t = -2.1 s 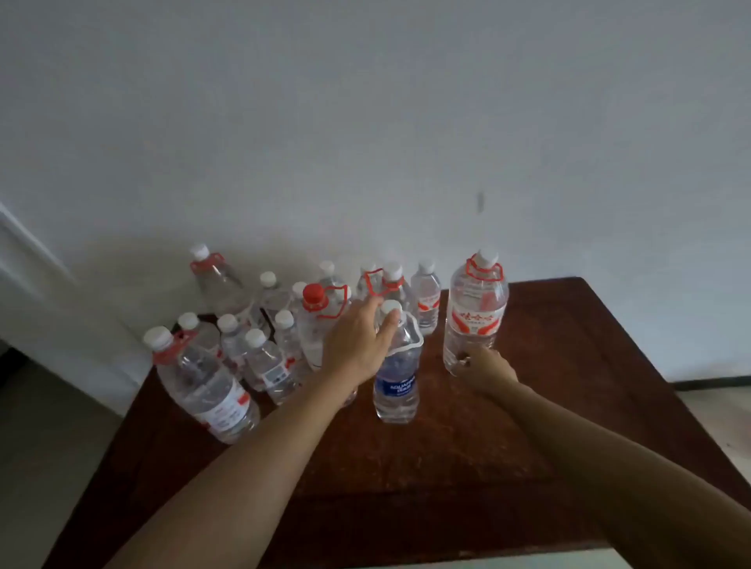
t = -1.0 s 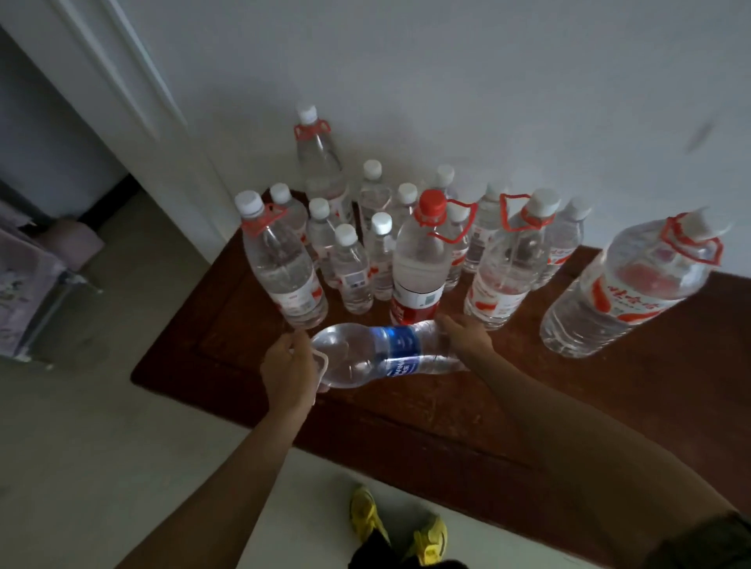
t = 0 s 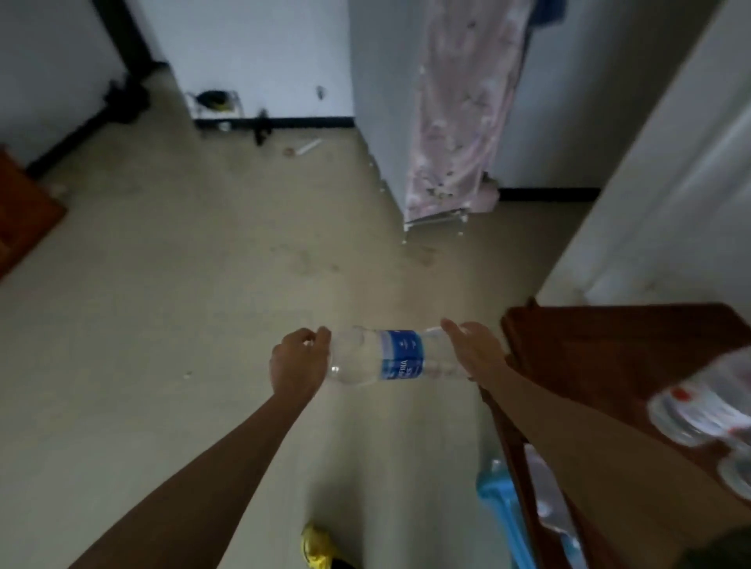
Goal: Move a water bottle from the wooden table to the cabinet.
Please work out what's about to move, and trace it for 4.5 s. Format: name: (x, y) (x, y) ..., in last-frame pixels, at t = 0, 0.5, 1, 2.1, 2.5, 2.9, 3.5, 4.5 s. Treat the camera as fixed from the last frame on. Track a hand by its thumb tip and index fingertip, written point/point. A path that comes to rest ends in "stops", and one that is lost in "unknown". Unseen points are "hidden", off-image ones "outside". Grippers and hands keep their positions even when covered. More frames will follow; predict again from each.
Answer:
blue-label water bottle with white handle: (387, 354) (144, 295) (35, 223) outside outside outside outside outside
left hand: (322, 327)/(325, 350) (43, 289)/(60, 311) outside outside outside outside outside outside
right hand: (445, 313)/(451, 338) (188, 252)/(217, 261) (63, 188)/(95, 199) outside outside outside outside outside

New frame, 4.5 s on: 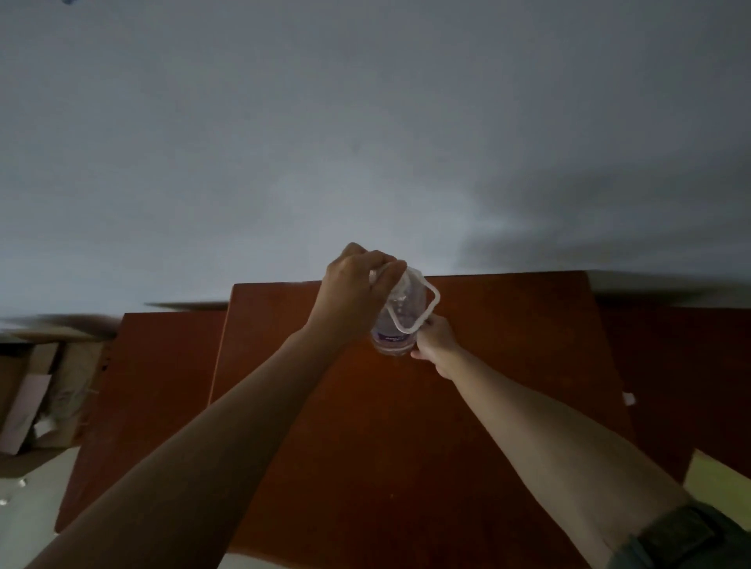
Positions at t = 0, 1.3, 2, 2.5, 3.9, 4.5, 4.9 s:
left hand: (398, 256)/(393, 259) outside unknown
right hand: (413, 318)/(405, 316) outside unknown

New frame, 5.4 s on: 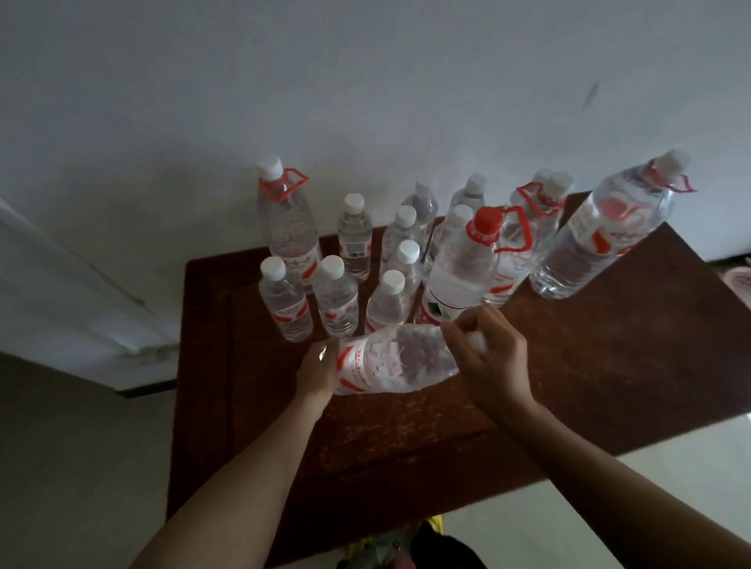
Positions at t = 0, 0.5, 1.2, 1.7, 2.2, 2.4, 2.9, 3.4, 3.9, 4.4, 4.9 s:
white-capped Wahaha water bottle with red handle: (395, 359) (377, 390) outside hidden hidden hidden hidden hidden hidden hidden hidden
left hand: (334, 336)/(339, 343) (308, 383)/(306, 389) outside unknown
right hand: (448, 323)/(457, 335) (442, 355)/(450, 368) outside unknown

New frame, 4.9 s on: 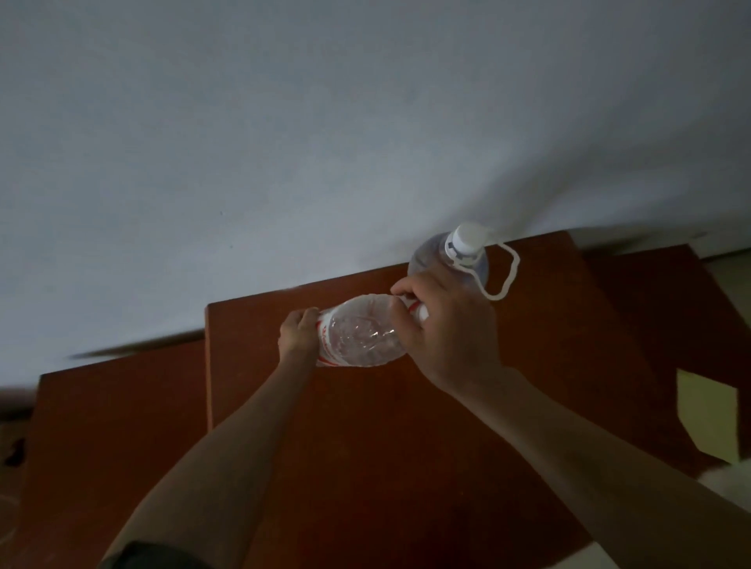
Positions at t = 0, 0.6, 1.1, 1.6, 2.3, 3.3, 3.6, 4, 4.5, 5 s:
white-capped Wahaha water bottle with red handle: (361, 332) (311, 324) (312, 319) (332, 296) stops
left hand: (313, 310)/(316, 315) (271, 344)/(277, 347) (124, 445)/(135, 441) outside unknown
right hand: (395, 291)/(400, 291) (254, 251)/(275, 250) (235, 279)/(253, 236) outside unknown

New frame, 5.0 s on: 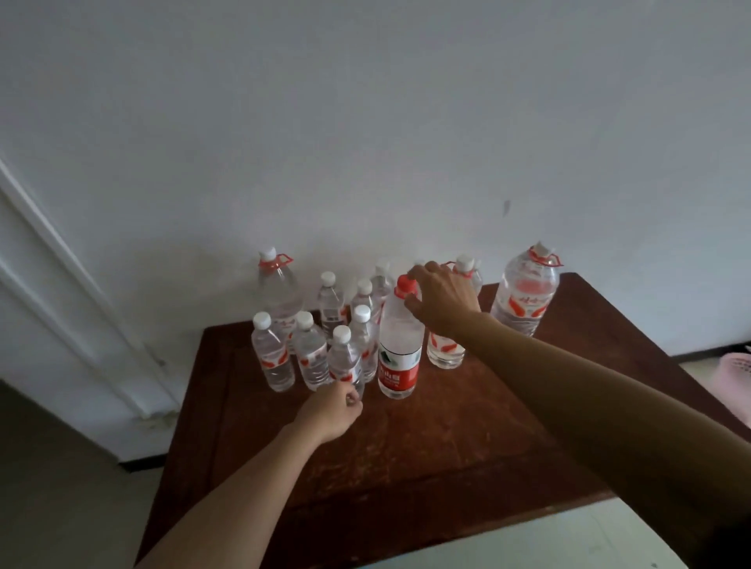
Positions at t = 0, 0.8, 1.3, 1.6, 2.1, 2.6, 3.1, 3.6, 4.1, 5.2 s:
red-capped Nongfu Spring water bottle: (400, 340) (428, 357) (467, 386) (461, 401) (366, 539) outside hidden hidden hidden hidden
left hand: (363, 404)/(360, 405) (386, 359)/(394, 366) (423, 347)/(410, 353) (412, 373)/(400, 381) outside unknown
right hand: (408, 292)/(411, 276) (464, 306)/(470, 307) (526, 354)/(528, 357) (516, 358)/(521, 361) (417, 468)/(427, 459) unknown

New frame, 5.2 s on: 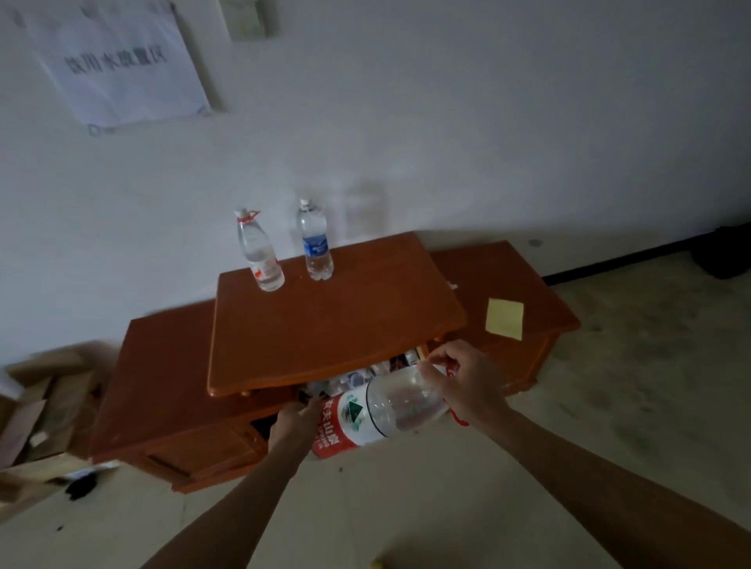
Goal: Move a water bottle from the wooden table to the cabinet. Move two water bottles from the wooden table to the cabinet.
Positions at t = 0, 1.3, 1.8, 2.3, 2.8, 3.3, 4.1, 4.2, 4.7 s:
red-capped Nongfu Spring water bottle: (379, 408) (386, 221) (358, 206) (352, 206) (371, 189) hidden hidden hidden hidden
left hand: (317, 396)/(319, 416) (360, 234)/(355, 244) (347, 258)/(347, 265) (326, 262)/(325, 265) (299, 303)/(297, 309) outside unknown
right hand: (424, 366)/(432, 368) (394, 197)/(399, 197) (354, 198)/(358, 194) (343, 197)/(342, 190) (302, 255)/(294, 253) outside unknown

